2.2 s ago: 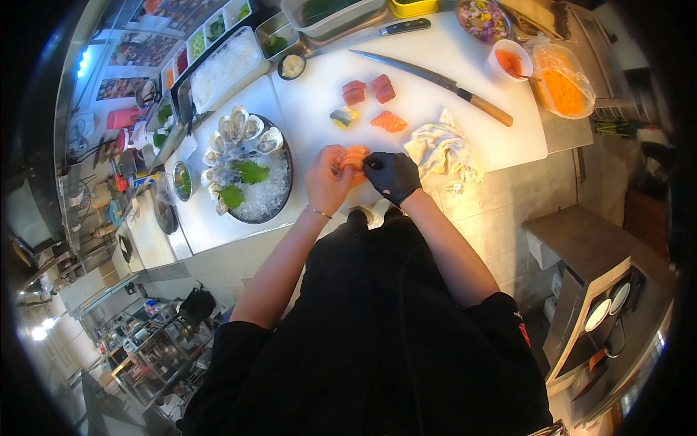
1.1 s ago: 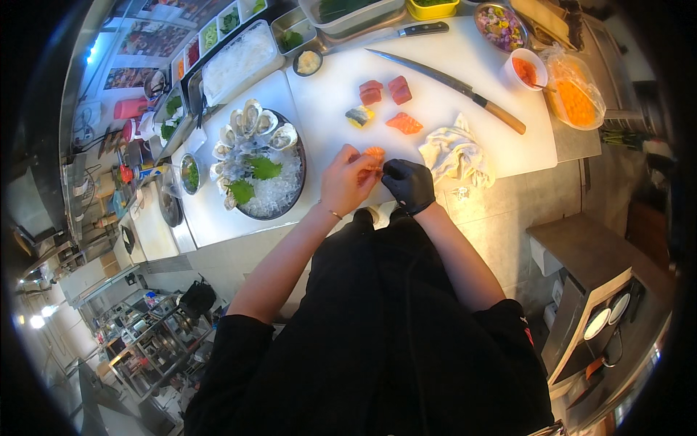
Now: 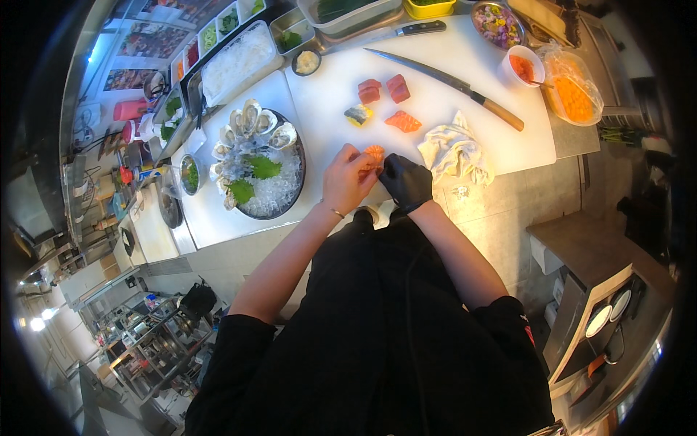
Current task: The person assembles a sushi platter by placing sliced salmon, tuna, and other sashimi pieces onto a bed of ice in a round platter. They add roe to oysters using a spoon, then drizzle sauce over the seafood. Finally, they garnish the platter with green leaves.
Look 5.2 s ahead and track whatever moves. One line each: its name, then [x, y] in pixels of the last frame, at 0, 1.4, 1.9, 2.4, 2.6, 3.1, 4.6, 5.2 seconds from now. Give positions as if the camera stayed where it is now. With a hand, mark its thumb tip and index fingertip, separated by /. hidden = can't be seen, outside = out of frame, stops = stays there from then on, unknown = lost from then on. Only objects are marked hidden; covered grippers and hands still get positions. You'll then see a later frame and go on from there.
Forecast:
larger bunch of salmon slices: [374, 157] hidden [355, 167] [271, 209] [258, 215] [270, 212] [257, 189] [257, 191]
left hand: [375, 171]/[373, 164] [359, 216]/[344, 194] [331, 176]/[340, 162] [268, 218]/[271, 195] [263, 220]/[265, 203] [269, 218]/[268, 200] [266, 202]/[251, 183] [260, 199]/[249, 194]
right hand: [381, 172]/[387, 168] [369, 181]/[360, 170] [354, 175]/[354, 160] [297, 214]/[297, 196] [283, 213]/[283, 198] [288, 212]/[290, 196] [274, 181]/[271, 166] [274, 177]/[276, 173]

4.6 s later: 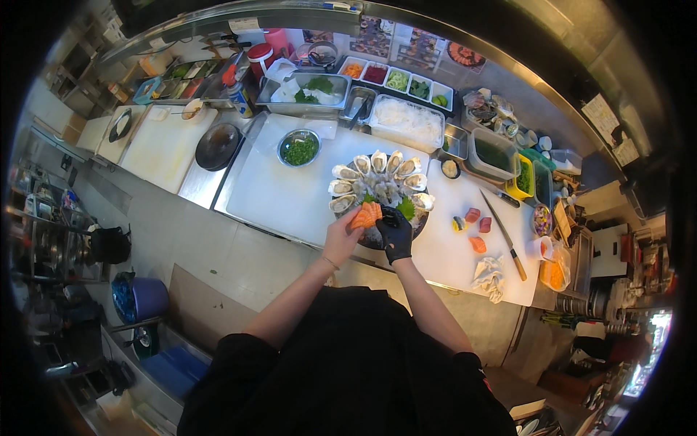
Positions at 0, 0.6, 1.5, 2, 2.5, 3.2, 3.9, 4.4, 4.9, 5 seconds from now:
smaller bunch of salmon slices: [478, 244] [478, 244] [478, 244] [478, 244] [478, 244] [478, 244] [468, 244] [398, 243] [360, 234] [360, 234]
left hand: [362, 230]/[360, 207] [358, 224]/[352, 213] [359, 226]/[351, 211] [362, 227]/[358, 187] [353, 231]/[359, 189] [353, 225]/[367, 189] [368, 261]/[354, 241] [404, 243]/[396, 229] [367, 231]/[364, 226] [364, 232]/[362, 227]
right hand: [376, 220]/[380, 208] [379, 218]/[382, 216] [372, 223]/[379, 215] [369, 228]/[378, 216] [376, 230]/[392, 213] [373, 218]/[382, 203] [465, 246]/[470, 236] [398, 251]/[409, 229] [363, 246]/[375, 229] [362, 245]/[374, 229]

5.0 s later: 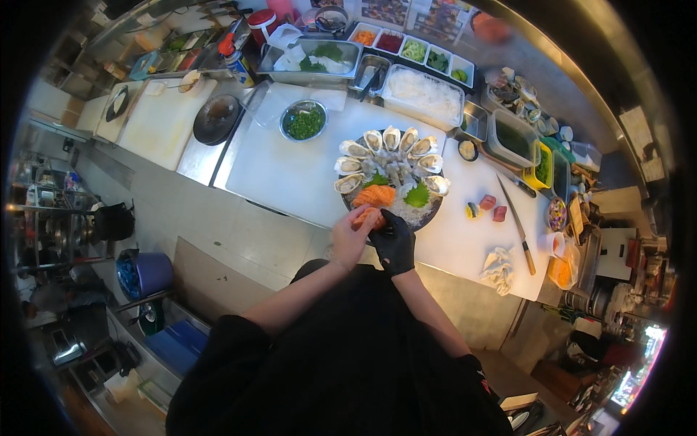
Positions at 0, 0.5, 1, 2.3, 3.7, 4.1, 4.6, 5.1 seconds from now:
bunch of red tuna slices: [487, 202] [487, 202] [487, 202] [481, 200] [409, 225] [406, 194] stops
bunch of red tuna slices: [500, 214] [500, 214] [500, 214] [500, 214] [500, 214] [500, 214] [499, 213] [483, 216]
left hand: [373, 215]/[370, 208] [375, 221]/[371, 200] [370, 206]/[363, 200] [467, 202]/[458, 188] [407, 231]/[414, 224] [398, 202]/[405, 184] [407, 217]/[409, 196] [488, 223]/[480, 204]
right hand: [369, 229]/[383, 212] [380, 216]/[393, 200] [390, 218]/[394, 209] [475, 201]/[476, 201] [403, 234]/[421, 215] [403, 202]/[415, 192] [496, 214]/[504, 198] [476, 220]/[486, 209]

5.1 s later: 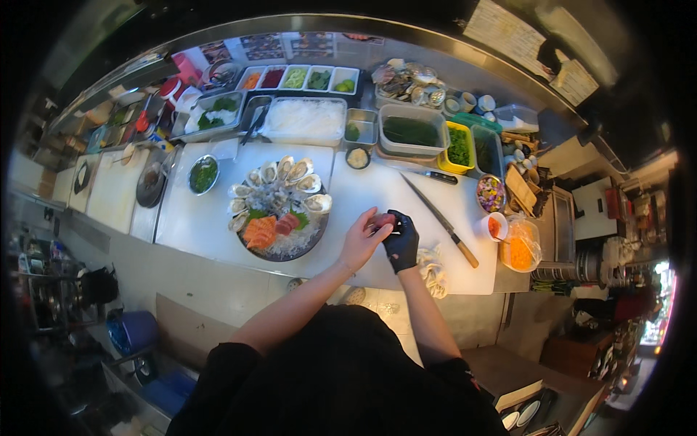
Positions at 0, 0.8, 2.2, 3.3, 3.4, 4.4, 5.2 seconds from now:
bunch of red tuna slices: [382, 221] [302, 236] stops
yellow and silver herring slices: [373, 218] [373, 218] [374, 222] [281, 247] [279, 247] [382, 241] [382, 241]
round platter of ice and oysters: [280, 211] [280, 211] [280, 211] [280, 211] [280, 211] [284, 218] [330, 227]
left hand: [387, 227]/[379, 209] [304, 247]/[297, 235] [343, 275]/[339, 247] [285, 256]/[281, 236] [283, 255]/[281, 236] [208, 206]/[236, 208] [255, 211]/[283, 214]
right hand: [381, 227]/[391, 212] [305, 245]/[314, 225] [380, 227]/[380, 217] [294, 259]/[296, 252] [292, 257]/[293, 251] [416, 279]/[420, 269] [434, 278]/[437, 271]

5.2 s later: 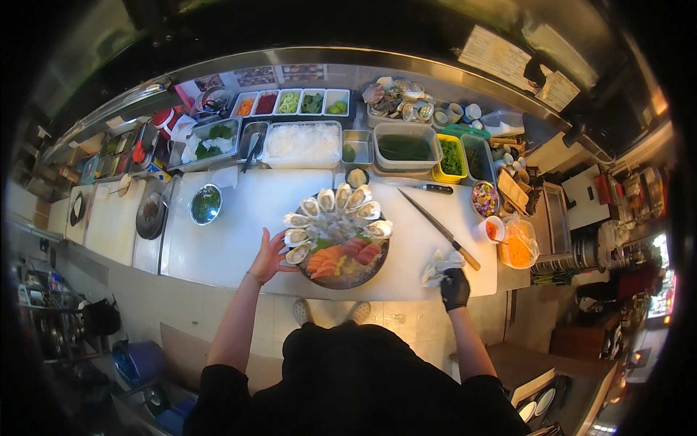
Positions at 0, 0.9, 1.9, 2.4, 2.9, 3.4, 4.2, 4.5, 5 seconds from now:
round platter of ice and oysters: [339, 239] [396, 217] stops
crumpled white cloth: [441, 268] [444, 252] stops
long knife with wooden handle: [441, 228] [455, 239] [454, 200] [454, 200] [454, 200] [454, 200] [450, 205] [432, 197] [431, 197]
dark green herb sprig: hidden hidden hidden hidden [458, 204] [418, 241] [415, 251] stops
left hand: [265, 228]/[290, 231] [314, 232]/[324, 234] [323, 309]/[320, 313] [328, 288]/[323, 290] [317, 280]/[311, 282] [349, 283]/[344, 274] [412, 246]/[417, 237] [367, 227]/[362, 219] [312, 214]/[305, 210]
right hand: [442, 278]/[445, 271] [470, 242]/[466, 241] [461, 134]/[458, 128] [481, 129]/[478, 125] [467, 208]/[461, 199] [420, 243]/[424, 232] [476, 233]/[479, 224] [464, 220]/[461, 210] [453, 237]/[454, 230]

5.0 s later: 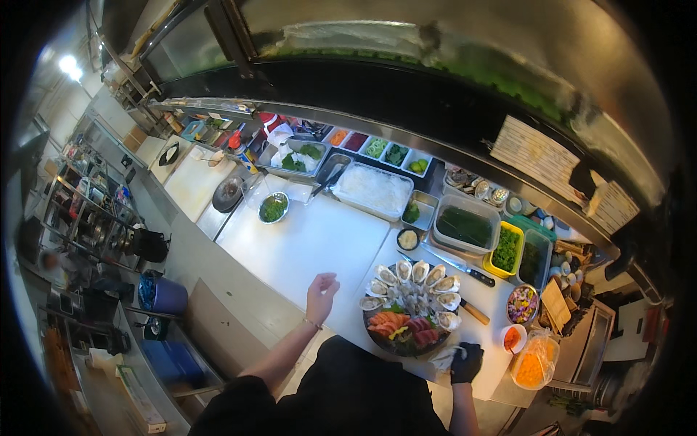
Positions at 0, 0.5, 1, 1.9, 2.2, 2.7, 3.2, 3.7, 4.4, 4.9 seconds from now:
crumpled white cloth: [448, 358] [462, 359] [462, 359] [462, 359] [462, 359] [462, 359] [465, 363] [453, 365] stops
lime slice: hidden hidden hidden [373, 380] [394, 377] [408, 354] stops
left hand: [338, 280]/[335, 274] [360, 160]/[358, 154] [355, 161]/[354, 156] [364, 378]/[368, 374] [388, 377]/[389, 368] [377, 345]/[375, 335] [325, 272]/[323, 262] [327, 208]/[331, 204] [314, 232]/[313, 231] [311, 262]/[321, 263]
right hand: [461, 351]/[464, 345] [446, 386]/[455, 380] [424, 391]/[431, 384] [373, 381]/[377, 373] [403, 373]/[404, 367] [418, 354]/[422, 348] [466, 370]/[466, 368] [452, 354]/[457, 348] [319, 231]/[318, 221] [328, 214]/[332, 207]

